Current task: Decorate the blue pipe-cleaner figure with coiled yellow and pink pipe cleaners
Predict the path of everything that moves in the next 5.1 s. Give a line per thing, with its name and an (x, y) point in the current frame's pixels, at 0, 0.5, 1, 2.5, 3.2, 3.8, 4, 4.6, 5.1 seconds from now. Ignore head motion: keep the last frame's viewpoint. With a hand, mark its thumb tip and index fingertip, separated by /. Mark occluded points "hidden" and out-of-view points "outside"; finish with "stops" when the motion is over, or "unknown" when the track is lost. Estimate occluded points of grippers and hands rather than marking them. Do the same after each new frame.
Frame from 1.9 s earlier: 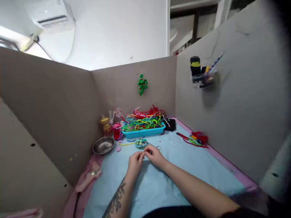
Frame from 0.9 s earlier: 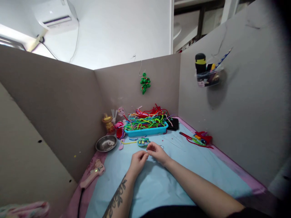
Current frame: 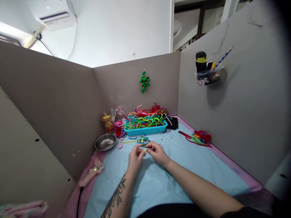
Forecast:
left hand: (145, 152)/(143, 146) (145, 150)/(145, 149) (147, 153)/(148, 154) (147, 151)/(144, 149) (146, 152)/(143, 148) (146, 150)/(142, 144) (145, 150)/(143, 145) (145, 150)/(144, 150) (145, 151)/(144, 151)

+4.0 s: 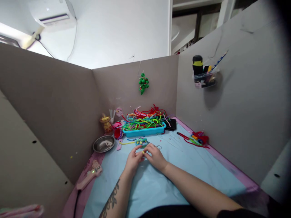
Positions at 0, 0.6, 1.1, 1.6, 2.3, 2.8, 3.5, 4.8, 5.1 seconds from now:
left hand: (144, 152)/(142, 146) (144, 152)/(143, 152) (144, 153)/(143, 152) (145, 153)/(143, 153) (144, 153)/(141, 152) (145, 154)/(142, 153) (142, 151)/(143, 150) (143, 152)/(144, 157) (143, 153)/(145, 157)
right hand: (145, 153)/(144, 153) (146, 152)/(144, 152) (146, 152)/(143, 152) (145, 151)/(144, 153) (145, 152)/(144, 154) (144, 153)/(144, 155) (145, 149)/(145, 153) (138, 116)/(139, 117) (140, 112)/(140, 112)

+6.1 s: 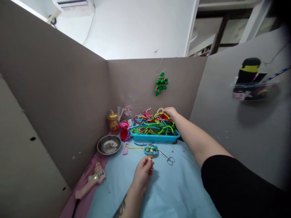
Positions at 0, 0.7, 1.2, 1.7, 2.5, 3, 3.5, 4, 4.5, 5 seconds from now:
small yellow pipe-cleaner coil: (150, 159) (148, 159) (151, 154) (138, 128) hidden hidden hidden hidden hidden hidden
long pale yellow pipe cleaner: (161, 111) (167, 104) (158, 117) (146, 123) (127, 127) (137, 133) (159, 150) (156, 158) (157, 164) (157, 158)
left hand: (151, 160)/(152, 159) (151, 159)/(151, 158) (153, 153)/(154, 152) (139, 130)/(140, 132) (119, 131)/(120, 132) (129, 141)/(130, 140) (164, 173)/(167, 169) (157, 165)/(155, 160) (159, 169)/(157, 164) (160, 168)/(158, 163)
right hand: (163, 107)/(163, 109) (169, 103)/(171, 103) (162, 117)/(162, 119) (158, 122)/(156, 124) (142, 126)/(142, 127) (156, 120)/(153, 116) (163, 148)/(159, 148) (165, 167)/(158, 163) (163, 168)/(160, 168) (164, 168)/(160, 168)

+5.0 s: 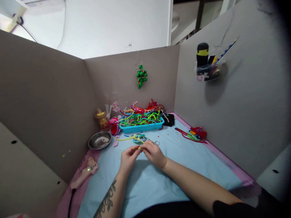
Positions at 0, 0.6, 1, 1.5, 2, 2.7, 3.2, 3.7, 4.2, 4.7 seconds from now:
long pale yellow pipe cleaner: (139, 143) (133, 142) (134, 142) (140, 143) (142, 146) (143, 140) (148, 140) (149, 140) (150, 142) (151, 142)
left hand: (141, 150)/(140, 147) (139, 150)/(137, 148) (139, 151)/(139, 148) (141, 152)/(139, 150) (141, 153)/(137, 147) (142, 152)/(142, 153) (140, 151)/(140, 155) (140, 151)/(140, 154) (140, 151)/(140, 151) (141, 153)/(143, 151)
right hand: (144, 149)/(141, 150) (144, 150)/(139, 150) (142, 150)/(140, 150) (141, 155)/(143, 150) (140, 156)/(138, 153) (142, 153)/(141, 152) stops

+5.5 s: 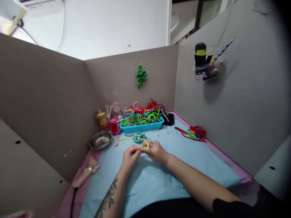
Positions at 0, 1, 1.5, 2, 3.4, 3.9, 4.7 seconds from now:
long pale yellow pipe cleaner: (147, 145) (142, 148) (144, 153) (144, 154) (140, 147) (140, 145) (137, 162)
left hand: (141, 150)/(142, 152) (144, 152)/(144, 154) (141, 151)/(141, 146) (139, 150)/(141, 147) (140, 149)/(138, 149) (141, 150)/(140, 146) (143, 151)/(144, 154)
right hand: (144, 151)/(139, 152) (141, 148)/(142, 147) (142, 149)/(141, 148) (141, 149)/(141, 151) (142, 148)/(139, 147) (140, 149)/(140, 150) (141, 150)/(140, 152)

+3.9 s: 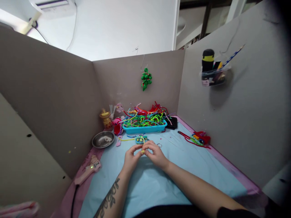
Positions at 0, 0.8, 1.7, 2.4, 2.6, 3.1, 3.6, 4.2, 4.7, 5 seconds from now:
long pale yellow pipe cleaner: (143, 147) (139, 163) (137, 166) (137, 167) (138, 164) (138, 165) (139, 164) (138, 163) (125, 153) (127, 154)
left hand: (143, 152)/(143, 147) (146, 153)/(146, 156) (144, 153)/(143, 157) (144, 151)/(145, 155) (144, 151)/(144, 153) (145, 153)/(145, 156) (145, 151)/(145, 155) (145, 152)/(144, 154) (127, 143)/(126, 143) (129, 144)/(126, 144)
right hand: (143, 151)/(143, 152) (144, 152)/(143, 154) (144, 153)/(143, 154) (144, 153)/(143, 153) (144, 153)/(142, 146) (145, 154)/(144, 154) (145, 152)/(144, 151) (145, 151)/(143, 151) (162, 141)/(161, 141) (158, 146)/(158, 146)

